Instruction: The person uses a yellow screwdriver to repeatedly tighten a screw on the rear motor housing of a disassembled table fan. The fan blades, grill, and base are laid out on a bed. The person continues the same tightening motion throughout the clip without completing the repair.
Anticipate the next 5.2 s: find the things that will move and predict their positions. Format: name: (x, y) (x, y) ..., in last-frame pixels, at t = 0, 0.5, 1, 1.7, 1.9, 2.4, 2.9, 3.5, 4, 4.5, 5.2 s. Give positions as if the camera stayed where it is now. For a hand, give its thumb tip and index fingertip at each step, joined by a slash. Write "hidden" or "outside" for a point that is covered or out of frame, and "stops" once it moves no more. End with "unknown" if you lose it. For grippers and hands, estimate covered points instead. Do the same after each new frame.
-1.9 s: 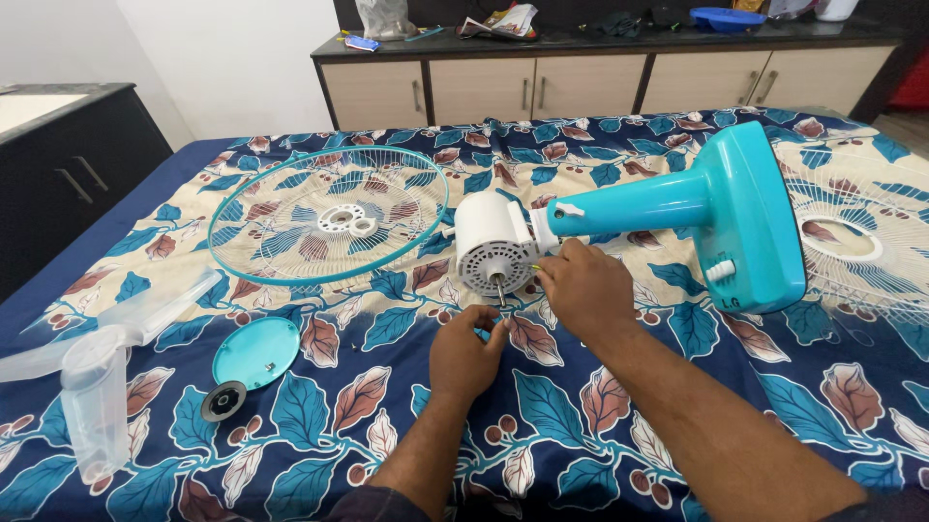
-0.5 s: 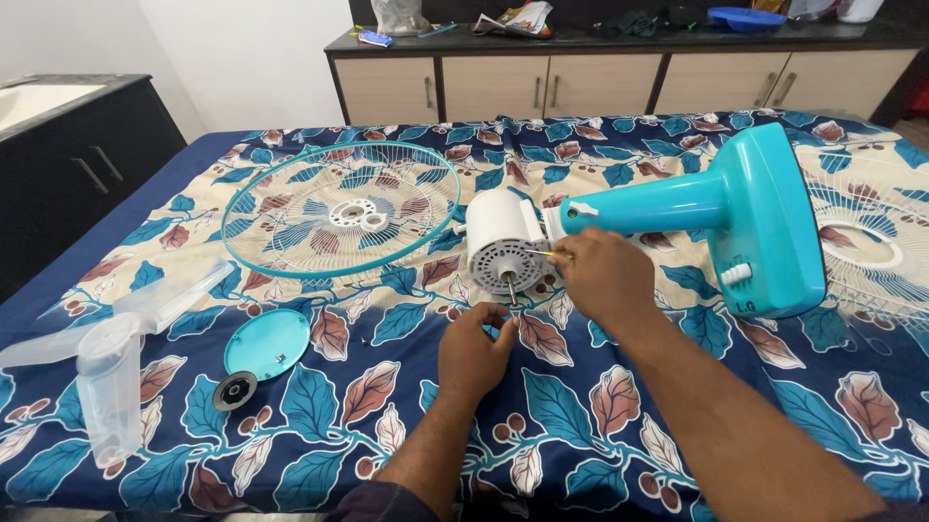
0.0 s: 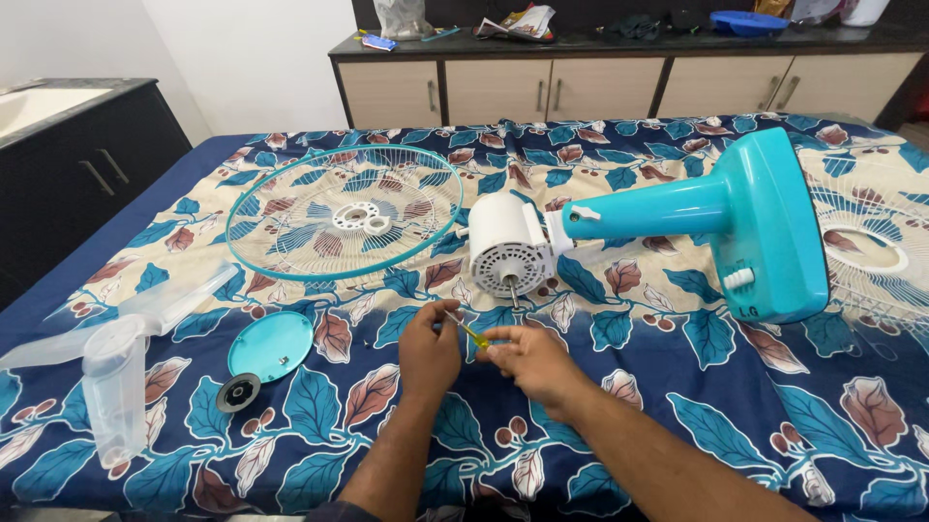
yellow screwdriver: (475, 336) (486, 321) (488, 320) (490, 320) (490, 310) (490, 312) (494, 311) (483, 308) (485, 303) stops
left hand: (453, 312)/(454, 302) (494, 355)/(481, 307) (495, 361)/(483, 309) (498, 356)/(480, 311) (499, 351)/(483, 314) (499, 355)/(489, 318) (506, 356)/(497, 323) (492, 338)/(484, 313) (493, 316)/(470, 318) (489, 307)/(502, 315) (486, 305)/(487, 328)
right hand: (493, 343)/(487, 334) (487, 317)/(473, 313) (490, 315)/(473, 311) (497, 324)/(474, 322) (489, 319)/(474, 320) (495, 317)/(478, 318) (515, 303)/(504, 300) (514, 298)/(515, 319) stops

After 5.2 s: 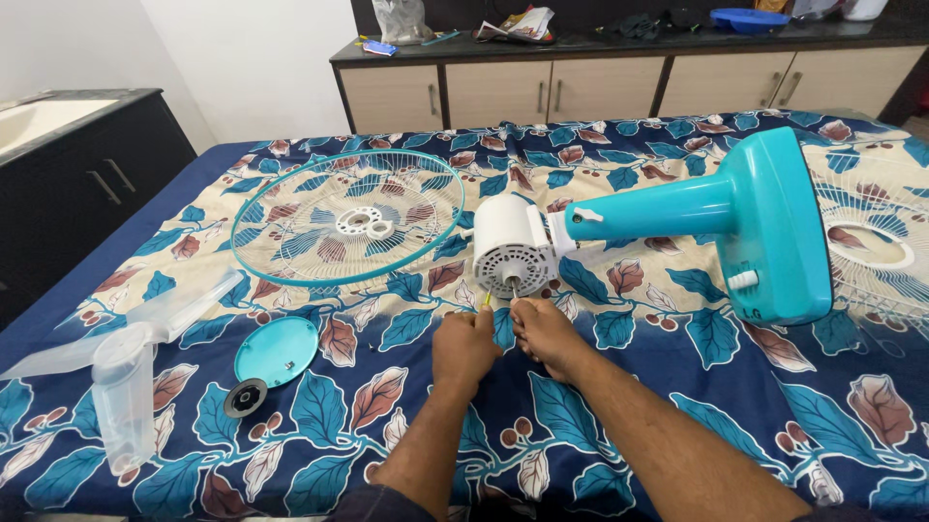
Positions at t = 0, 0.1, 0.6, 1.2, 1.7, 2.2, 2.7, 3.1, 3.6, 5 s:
yellow screwdriver: (485, 304) (487, 303) (491, 325) (496, 318) (496, 318) (501, 320) (500, 316) (500, 316) (496, 320) (498, 311)
left hand: (488, 311)/(490, 333) (489, 311)/(499, 331) (487, 312)/(497, 325) (493, 311)/(497, 332) (498, 314)/(495, 328) (495, 318)/(503, 327) (498, 313)/(502, 320) (504, 309)/(502, 322) (490, 315)/(491, 309) (506, 313)/(505, 320)
right hand: (513, 302)/(518, 326) (513, 302)/(518, 326) (500, 320)/(504, 336) (501, 329)/(513, 326) (500, 326)/(519, 328) (510, 334)/(498, 335) (502, 332)/(499, 331) (499, 331)/(520, 328) (510, 336)/(521, 335) (500, 335)/(509, 327)

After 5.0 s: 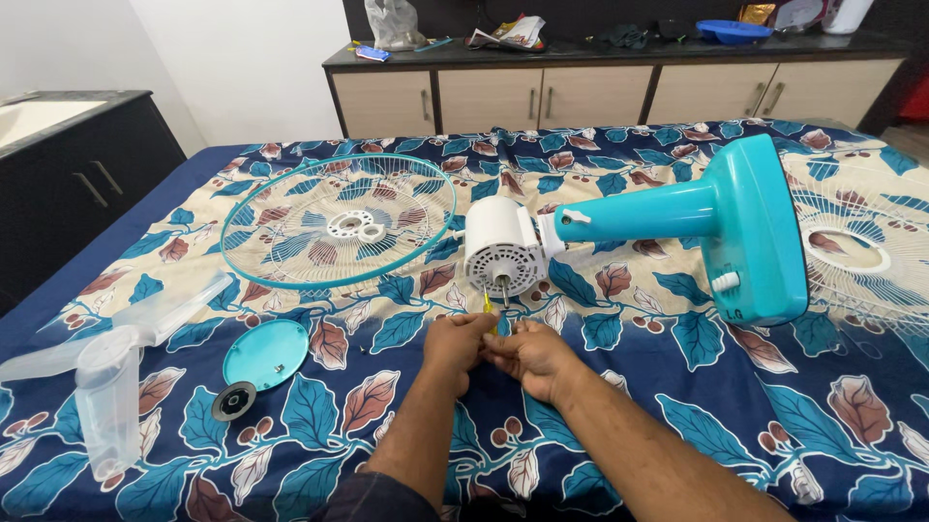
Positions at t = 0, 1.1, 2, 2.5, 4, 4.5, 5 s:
yellow screwdriver: (488, 312) (485, 309) (484, 305) (485, 305) (477, 315) (459, 346) (453, 364)
left hand: (495, 313)/(494, 321) (490, 313)/(491, 320) (491, 314)/(494, 322) (491, 316)/(494, 326) (476, 303)/(480, 312) (418, 273)/(420, 263) (422, 257)/(417, 242)
right hand: (490, 335)/(498, 328) (488, 330)/(499, 327) (491, 331)/(501, 332) (501, 279)/(499, 306) (480, 323)/(471, 326) (462, 353)/(453, 357) (456, 377)/(448, 377)

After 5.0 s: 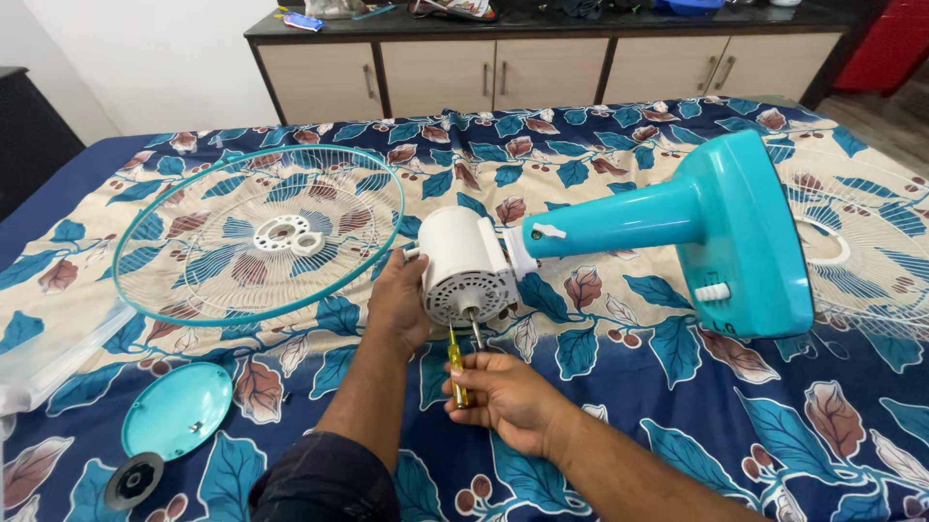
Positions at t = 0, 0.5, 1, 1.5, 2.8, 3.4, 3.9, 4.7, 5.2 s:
yellow screwdriver: (454, 361) (497, 386) (523, 376) (516, 376) (524, 368) stops
teal table fan body with white motor: (633, 220) (659, 231) (677, 230) (664, 229) stops
left hand: (423, 259)/(417, 244) (464, 300)/(440, 266) (495, 343)/(484, 290) (493, 346)/(477, 291) (501, 347)/(475, 328) (490, 345)/(475, 326) (515, 342)/(511, 361) (521, 344)/(521, 355) (509, 341)/(518, 343)
right hand: (457, 373)/(450, 373) (501, 400)/(486, 397) (515, 400)/(519, 386) (509, 389)/(513, 384) (528, 365)/(512, 364) (518, 386)/(529, 373) (515, 389)/(530, 373) (528, 385)/(524, 388) (535, 377)/(525, 385)

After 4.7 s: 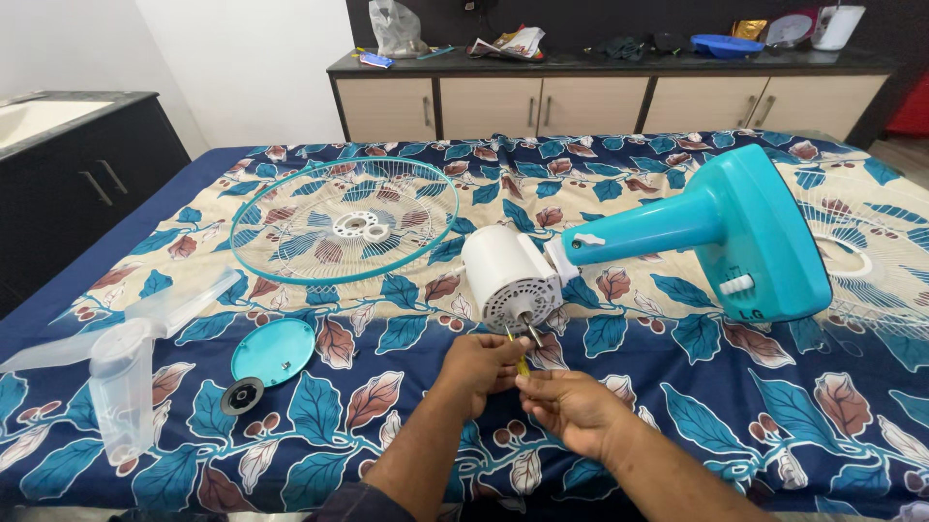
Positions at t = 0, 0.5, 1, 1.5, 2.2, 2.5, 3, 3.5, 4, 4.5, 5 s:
yellow screwdriver: (520, 362) (518, 358) (524, 361) (523, 361) (525, 365) (522, 360) (521, 360) (538, 356) (607, 317) (594, 320) (586, 327)
left hand: (520, 337)/(520, 348) (509, 333)/(518, 336) (512, 342)/(520, 349) (519, 343)/(519, 354) (518, 340)/(523, 351) (517, 339)/(523, 352) (514, 340)/(522, 343) (494, 328)/(505, 326) (506, 313)/(508, 318) stops
right hand: (526, 376)/(522, 380) (533, 368)/(523, 376) (536, 362)/(517, 375) (531, 369)/(524, 374) (534, 366)/(526, 368) (533, 372)/(528, 362) (531, 377)/(529, 368) (559, 373)/(545, 357) (603, 329)/(606, 330) (594, 333)/(598, 331) (581, 330)/(602, 327)

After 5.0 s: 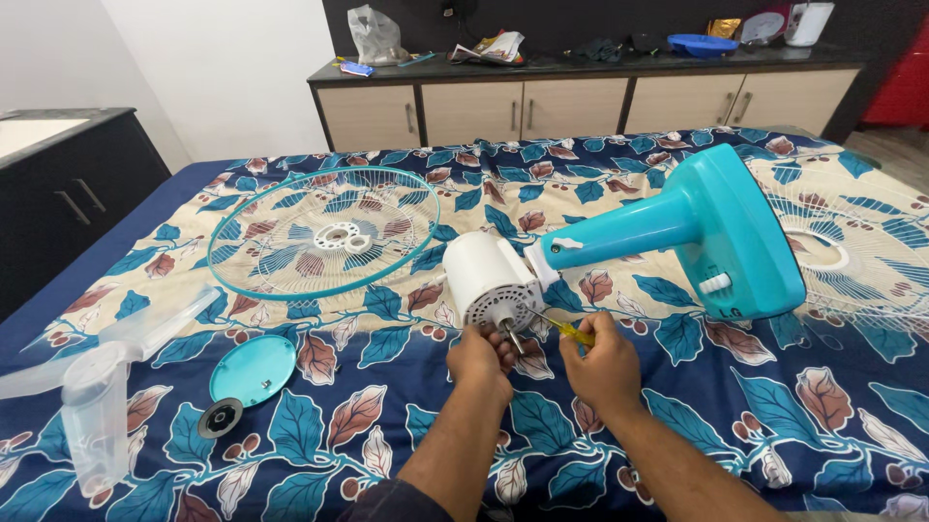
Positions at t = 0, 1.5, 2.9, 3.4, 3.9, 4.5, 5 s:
yellow screwdriver: (568, 331) (579, 315) (576, 316) (516, 327) (328, 376) (320, 386) (418, 348)
left hand: (482, 320)/(493, 325) (486, 315)/(491, 328) (475, 316)/(490, 327) (443, 333)/(451, 344) (271, 397)/(263, 402) (277, 404)/(264, 402) (400, 347)/(392, 343)
right hand: (563, 333)/(584, 330) (573, 324)/(582, 326) (572, 325)/(581, 330) (512, 341)/(516, 325) (336, 388)/(333, 371) (324, 396)/(323, 379) (418, 359)/(420, 340)

